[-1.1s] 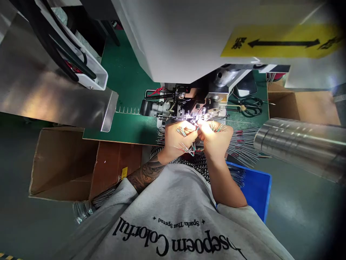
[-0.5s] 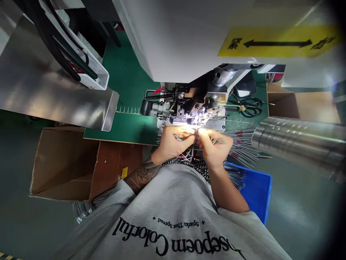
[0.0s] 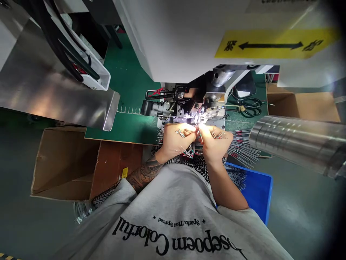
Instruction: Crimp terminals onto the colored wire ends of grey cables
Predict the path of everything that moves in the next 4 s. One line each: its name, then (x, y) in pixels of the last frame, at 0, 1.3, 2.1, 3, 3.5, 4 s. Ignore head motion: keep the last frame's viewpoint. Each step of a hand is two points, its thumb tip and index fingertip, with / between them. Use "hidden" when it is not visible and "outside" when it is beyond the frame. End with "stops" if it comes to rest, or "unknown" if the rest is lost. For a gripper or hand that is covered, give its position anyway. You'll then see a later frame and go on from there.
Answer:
bunch of grey cables with colored wire ends: (184, 137) (181, 141) (177, 139) (177, 138) (178, 141) (176, 140)
left hand: (197, 131)/(194, 135) (197, 137)/(193, 137) (192, 140)/(186, 138) (190, 135)/(185, 139) (196, 139)/(193, 141) (194, 136)/(191, 138)
right hand: (197, 121)/(199, 137) (196, 127)/(198, 138) (194, 133)/(200, 136) (193, 127)/(196, 134) (192, 129)/(197, 133) (188, 127)/(198, 137)

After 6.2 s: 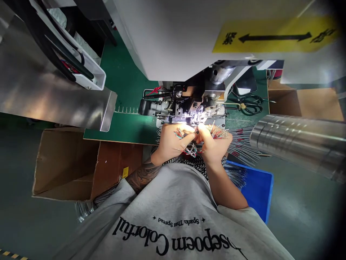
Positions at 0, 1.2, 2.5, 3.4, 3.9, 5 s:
bunch of grey cables with colored wire ends: (217, 133) hidden (216, 127) (219, 140) (216, 134) (213, 134)
left hand: (195, 133)/(194, 139) (196, 129)/(194, 132) (195, 128)/(192, 134) (197, 131)/(194, 138) (205, 128)/(189, 137) (197, 130)/(192, 136)

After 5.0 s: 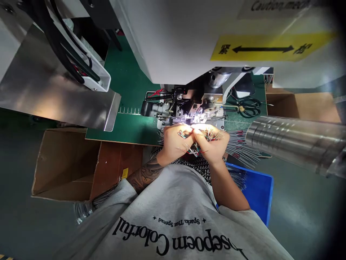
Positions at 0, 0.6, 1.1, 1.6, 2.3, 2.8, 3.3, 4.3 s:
bunch of grey cables with colored wire ends: (184, 136) (182, 144) (179, 140) (180, 142) (177, 139) (176, 139) (178, 139) (180, 136)
bunch of grey cables with colored wire ends: (212, 135) (215, 140) (218, 135) (220, 133) (216, 130) (214, 130) (210, 130) (219, 130)
left hand: (197, 131)/(192, 137) (195, 137)/(195, 138) (193, 145)/(187, 138) (193, 150)/(189, 139) (201, 139)/(194, 140) (198, 136)/(190, 139) (204, 138)/(196, 144) (202, 132)/(197, 134)
right hand: (193, 130)/(193, 130) (195, 136)/(201, 136) (203, 130)/(202, 136) (204, 126)/(200, 128) (192, 126)/(200, 138) (190, 134)/(196, 136) (188, 132)/(196, 137) (195, 123)/(199, 130)

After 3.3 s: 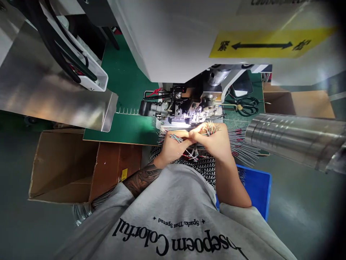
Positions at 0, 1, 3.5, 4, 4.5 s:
bunch of grey cables with colored wire ends: (177, 139) (180, 136) (183, 131) (184, 134) (185, 131)
bunch of grey cables with colored wire ends: (210, 129) (218, 129) hidden (219, 137) (218, 127)
left hand: (204, 138)/(195, 143) (201, 132)/(197, 134) (207, 129)/(197, 133) (200, 133)/(192, 139) (206, 129)/(188, 139)
right hand: (188, 132)/(195, 136) (195, 122)/(199, 129) unknown

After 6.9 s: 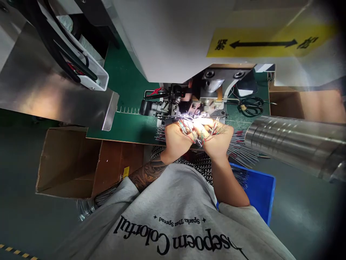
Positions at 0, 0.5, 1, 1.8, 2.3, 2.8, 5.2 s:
bunch of grey cables with colored wire ends: (185, 129) (183, 138) (181, 136) (176, 134) (178, 134) (182, 132) (183, 132)
bunch of grey cables with colored wire ends: (214, 135) (215, 139) (214, 138) (214, 131) (213, 129) (216, 128) hidden
left hand: (209, 128)/(193, 136) (206, 137)/(193, 140) (199, 140)/(188, 137) (196, 133)/(189, 137) (201, 132)/(192, 142) stops

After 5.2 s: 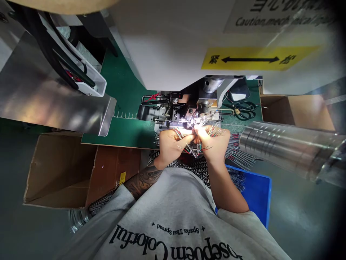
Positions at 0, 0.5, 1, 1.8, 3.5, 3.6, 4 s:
left hand: (197, 134)/(196, 138) (200, 134)/(197, 137) (198, 136)/(193, 140) (197, 141)/(189, 143) (199, 133)/(194, 138) (199, 132)/(194, 138) (199, 136)/(192, 139)

